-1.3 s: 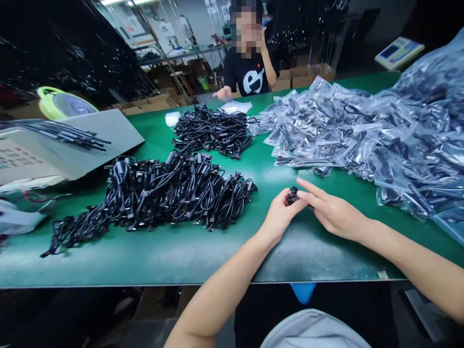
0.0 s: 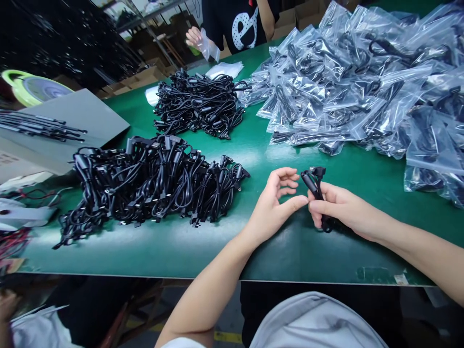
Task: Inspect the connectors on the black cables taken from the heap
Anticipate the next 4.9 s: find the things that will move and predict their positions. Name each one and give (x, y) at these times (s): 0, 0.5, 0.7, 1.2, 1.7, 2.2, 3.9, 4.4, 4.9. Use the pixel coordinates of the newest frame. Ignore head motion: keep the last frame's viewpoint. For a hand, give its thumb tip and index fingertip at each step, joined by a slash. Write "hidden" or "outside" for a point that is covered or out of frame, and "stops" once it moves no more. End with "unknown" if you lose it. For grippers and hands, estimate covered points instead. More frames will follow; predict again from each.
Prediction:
bundled black cable: (318, 193) (318, 192) (312, 194) (315, 187) (312, 180) (315, 187) hidden hidden (342, 194)
left hand: (307, 196)/(296, 175) (311, 198)/(300, 190) (312, 197)/(299, 200) (307, 192)/(296, 198) (302, 188)/(296, 185) (300, 185)/(303, 180) (280, 190)/(277, 168) (180, 171)/(150, 153) (190, 186)/(169, 163)
right hand: (306, 204)/(313, 206) (306, 207)/(313, 207) (302, 214)/(308, 209) (312, 196)/(310, 191) (320, 191)/(314, 178) (314, 199)/(313, 190) unknown

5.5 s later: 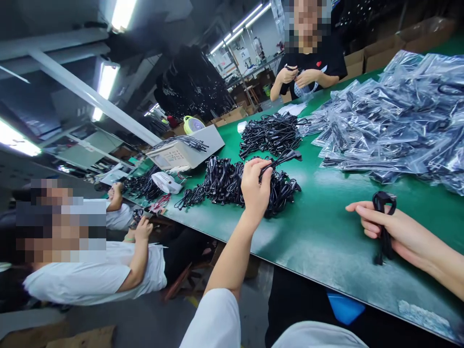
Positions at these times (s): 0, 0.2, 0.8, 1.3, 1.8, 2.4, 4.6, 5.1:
bundled black cable: (384, 224) (387, 226) (373, 218) (372, 217) (371, 216) (379, 213) hidden hidden
bundled black cable: (278, 161) (358, 193) (347, 207) (349, 209) (349, 210) (358, 207) hidden hidden
left hand: (270, 169)/(272, 164) (328, 197)/(334, 190) (350, 207)/(339, 203) (345, 204)/(341, 199) (346, 205)/(339, 200) (344, 204)/(339, 193) unknown
right hand: (355, 206)/(349, 210) (365, 202)/(351, 194) (343, 219)/(352, 229) (346, 216)/(350, 224) (344, 217)/(351, 224) (352, 213)/(351, 212) unknown

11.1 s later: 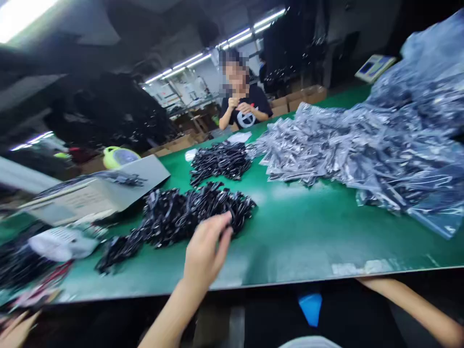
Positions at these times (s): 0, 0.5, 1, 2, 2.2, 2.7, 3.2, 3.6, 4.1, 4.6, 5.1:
bundled black cable: hidden hidden (203, 193) (288, 212) (290, 212) (289, 213) (291, 214) (291, 201) (290, 202) (303, 206) (308, 199)
left hand: (228, 226)/(230, 210) (212, 200)/(209, 193) (208, 192)/(213, 187) (285, 204)/(281, 208) (284, 203)/(284, 209) (284, 204)/(286, 208) (283, 203)/(280, 204) (282, 202)/(283, 203) (282, 201)/(282, 202) (291, 209)/(290, 206) (301, 220)/(300, 219)

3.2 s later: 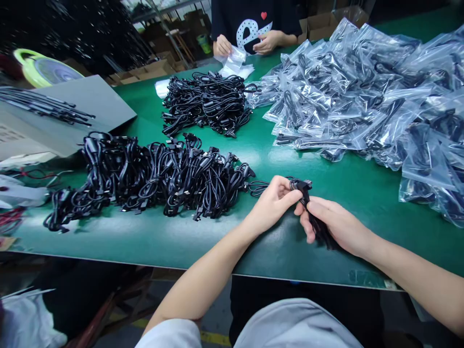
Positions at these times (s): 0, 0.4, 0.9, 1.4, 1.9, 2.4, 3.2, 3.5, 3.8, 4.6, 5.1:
bundled black cable: (312, 209) (312, 187) (310, 188) (337, 205) (345, 193) (348, 192) (345, 198) (350, 204) (336, 213) (328, 216) (330, 216)
bundled black cable: (260, 189) (260, 189) (260, 189) (260, 189) (260, 189) (260, 189) (260, 189) (280, 184) (301, 200) (309, 213) (312, 214)
left hand: (305, 192)/(295, 189) (303, 191)/(300, 189) (301, 188)/(297, 187) (314, 203)/(308, 194) (326, 221)/(321, 214) (330, 226)/(320, 215) (325, 225)/(323, 218) (290, 189)/(291, 182) (307, 198)/(299, 190) (306, 196)/(294, 190) (305, 195)/(297, 185)
right hand: (306, 203)/(301, 217) (312, 201)/(314, 202) (310, 204)/(310, 193) (329, 190)/(328, 188) (333, 174)/(345, 174) (331, 174)/(348, 180) (323, 184)/(331, 187) (319, 196)/(316, 193) (311, 195)/(301, 195) (303, 206)/(299, 212) (302, 208)/(306, 216)

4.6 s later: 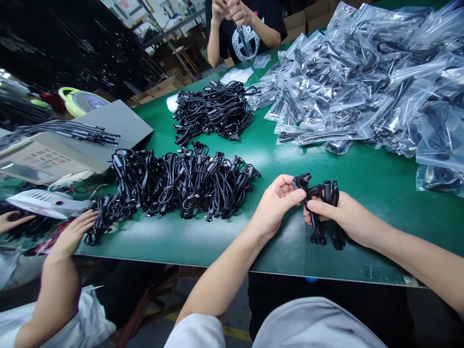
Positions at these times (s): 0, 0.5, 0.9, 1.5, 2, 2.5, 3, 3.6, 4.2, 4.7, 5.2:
bundled black cable: (334, 211) (336, 210) (336, 212) (354, 191) (365, 179) (371, 178) (365, 182) (356, 195) (353, 191) hidden hidden
bundled black cable: (312, 208) (316, 208) (317, 212) (330, 197) (340, 183) (344, 179) (349, 191) (342, 203) (342, 192) hidden hidden
bundled black cable: hidden hidden hidden hidden hidden hidden (248, 175) (238, 166) (235, 168) (277, 179) (399, 213)
left hand: (308, 191)/(297, 186) (306, 190)/(299, 181) (303, 187)/(298, 179) (317, 200)/(313, 187) (341, 224)/(332, 212) (336, 223)/(328, 213) (260, 180)/(256, 166) (256, 168)/(257, 170) (252, 175)/(255, 176) unknown
right hand: (306, 202)/(304, 208) (306, 204)/(312, 211) (305, 206)/(314, 213) (321, 183)/(325, 176) (340, 162)/(346, 166) (345, 162)/(346, 165) (328, 178)/(325, 180) (320, 192)/(322, 196) (321, 196)/(321, 191) unknown

